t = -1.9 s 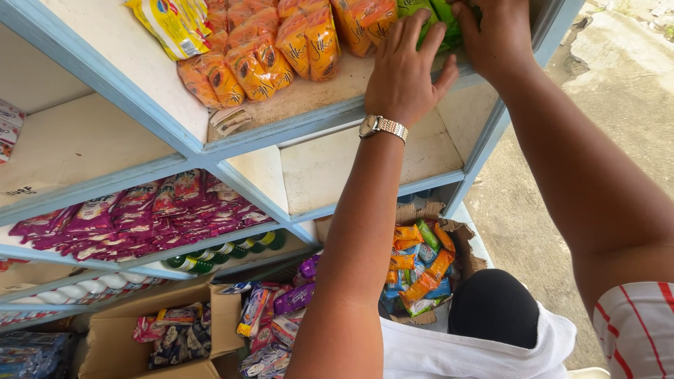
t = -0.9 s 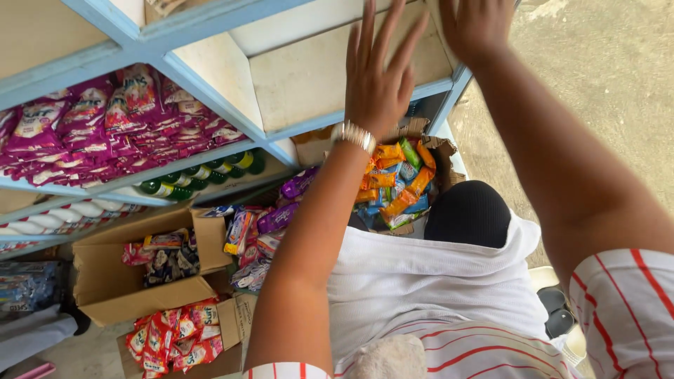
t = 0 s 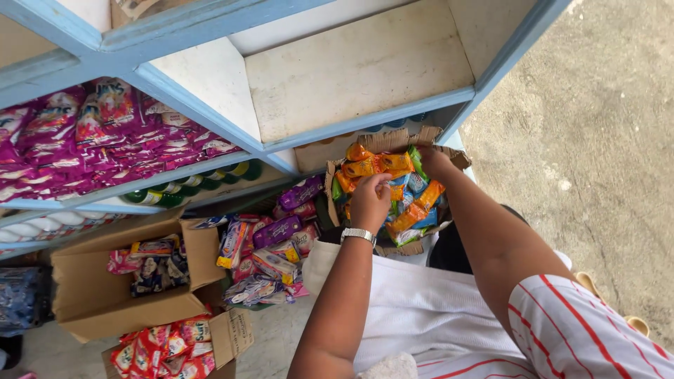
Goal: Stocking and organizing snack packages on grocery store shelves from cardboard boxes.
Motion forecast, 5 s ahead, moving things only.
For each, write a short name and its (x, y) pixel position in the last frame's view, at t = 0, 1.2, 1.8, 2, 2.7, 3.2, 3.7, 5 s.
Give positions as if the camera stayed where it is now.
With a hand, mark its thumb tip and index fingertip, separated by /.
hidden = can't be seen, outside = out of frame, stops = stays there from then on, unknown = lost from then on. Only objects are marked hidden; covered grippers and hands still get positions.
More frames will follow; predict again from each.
strip of green sachets: hidden hidden hidden (342, 183) (342, 183) (358, 169) (360, 165) (411, 190)
single green sachet: (416, 160) (402, 177) (425, 153) (425, 153) (425, 153) (425, 153) (425, 153) hidden
left hand: (388, 184)/(388, 175) (367, 172)/(360, 155) (318, 171)/(303, 157) (312, 173)/(300, 159) (309, 174)/(297, 161) (315, 171)/(301, 158) (358, 183)/(351, 167) (401, 182)/(401, 170)
right hand: (423, 161)/(420, 152) (407, 194)/(415, 183) (375, 193)/(362, 178) (365, 217)/(352, 202) (363, 200)/(353, 183) (359, 200)/(348, 187) (351, 200)/(346, 188) (416, 187)/(416, 156)

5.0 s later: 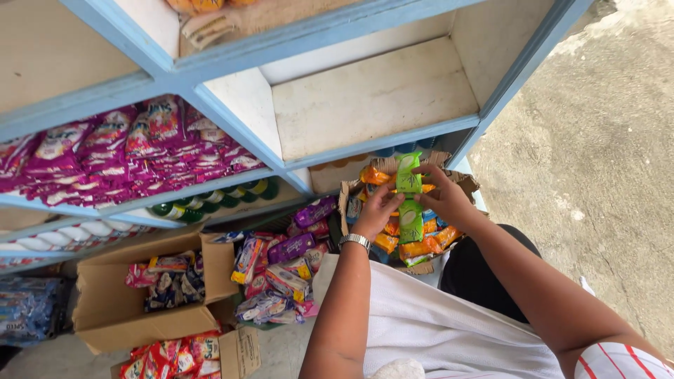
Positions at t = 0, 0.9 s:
strip of green sachets: (409, 197) (441, 197)
left hand: (402, 196)/(403, 185) (418, 197)/(421, 183)
right hand: (416, 198)/(415, 171) (436, 198)/(432, 168)

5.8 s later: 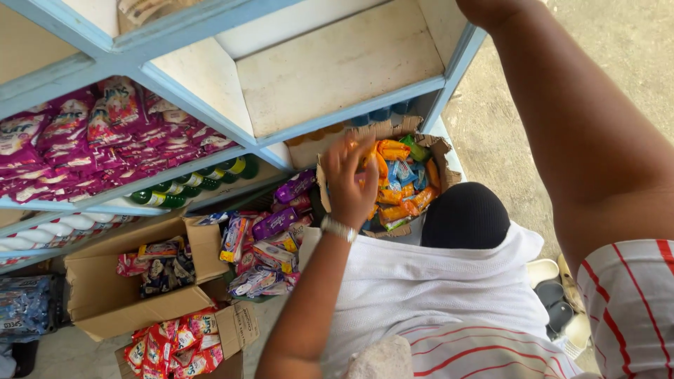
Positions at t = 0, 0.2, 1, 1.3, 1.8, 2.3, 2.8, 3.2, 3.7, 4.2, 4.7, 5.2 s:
single green sachet: (415, 148) (415, 148) (415, 148) (415, 148) (415, 148) (415, 148) (415, 148) (415, 148) (403, 156) (408, 161) (399, 166) (366, 152)
left hand: (373, 160)/(373, 139) (360, 218)/(361, 200) (354, 209)/(353, 196) (353, 216)/(355, 199) (351, 211)/(352, 194) (355, 187)/(349, 173) (367, 196)/(363, 186) (363, 190)/(357, 180) (358, 189)/(353, 179) (358, 187)/(353, 176) (356, 188)/(351, 179) (359, 181)/(359, 175)

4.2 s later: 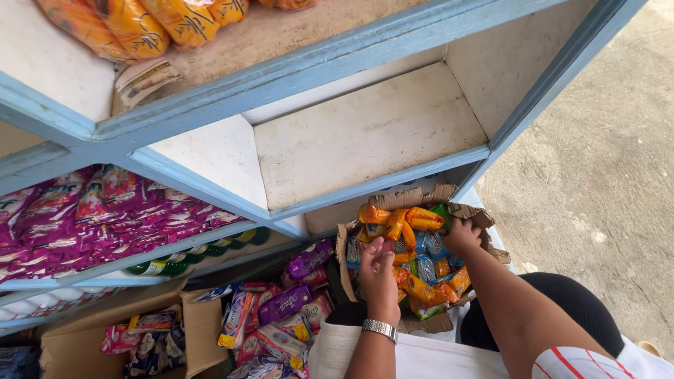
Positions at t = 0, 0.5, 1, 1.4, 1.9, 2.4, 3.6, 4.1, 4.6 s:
single green sachet: (442, 217) (436, 227) (421, 223) (428, 257) (443, 247) (450, 254) (438, 258) (476, 200) outside
left hand: (389, 250)/(382, 237) (386, 252)/(379, 239) (390, 245)/(388, 235) (412, 252)/(414, 239) (417, 251)/(413, 245) (415, 247)/(414, 245) (402, 245)/(402, 243) (449, 207)/(434, 181) (515, 45)/outside
right hand: (445, 240)/(454, 216) (436, 244)/(444, 223) (419, 240)/(415, 211) (431, 273)/(424, 219) (466, 239)/(455, 228) (468, 247)/(461, 245) (464, 267)/(461, 263) (512, 224)/(495, 211) outside

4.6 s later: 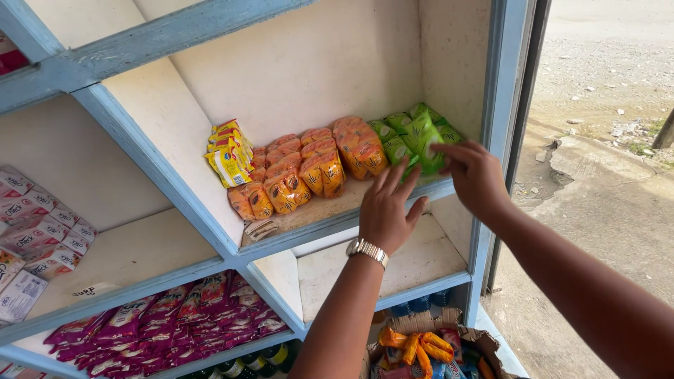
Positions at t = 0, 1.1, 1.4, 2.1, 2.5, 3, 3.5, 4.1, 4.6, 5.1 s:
single green sachet: (424, 141) (424, 110) (420, 110) (418, 109) (427, 109) stops
strip of orange sachets: hidden hidden hidden outside outside outside outside outside outside (419, 367)
left hand: (427, 196)/(415, 160) (437, 191)/(409, 147) (437, 191)/(407, 147) (435, 190)/(406, 148) (429, 183)/(411, 142) (388, 338)/(379, 320) outside outside (430, 372)/(423, 358) (410, 358)/(407, 366)
right hand: (451, 160)/(434, 148) (428, 137)/(421, 117) (416, 134)/(419, 114) (418, 132)/(421, 121) (418, 149)/(421, 124) (432, 218)/(438, 199) (486, 357)/(487, 332) (480, 349)/(480, 327) outside outside/(415, 375)

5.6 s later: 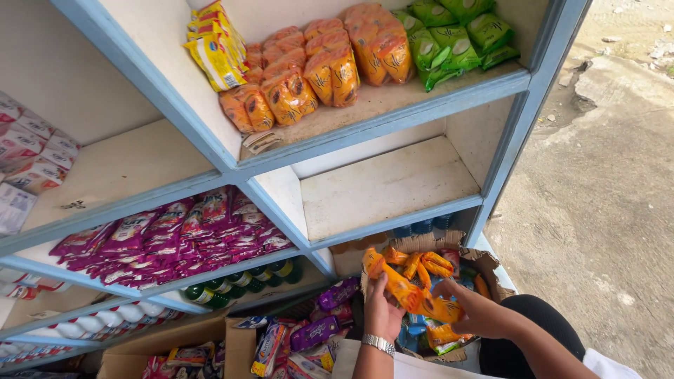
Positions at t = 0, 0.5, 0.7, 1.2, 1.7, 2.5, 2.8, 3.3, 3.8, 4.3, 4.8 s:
strip of orange sachets: (411, 294) (411, 299) (430, 297) (445, 292) (447, 301) (430, 285) (430, 293) (422, 290) (436, 283) (443, 275) (443, 279)
left hand: (380, 276)/(385, 269) (399, 297)/(401, 283) (430, 310)/(433, 300) (442, 316)/(439, 298) (431, 292)/(427, 281) (385, 278)/(377, 260) (365, 276)/(370, 266) (325, 275)/(331, 270) (336, 293)/(347, 282) (357, 291)/(368, 285) (350, 292)/(363, 286)
right hand: (454, 329)/(431, 297) (453, 333)/(437, 308) (452, 297)/(439, 292) (455, 297)/(439, 276) (455, 310)/(440, 278) (452, 305)/(450, 279) (467, 327)/(461, 294) (492, 322)/(481, 298) (522, 268)/(505, 257) (524, 246)/(499, 235) (529, 246)/(506, 232)

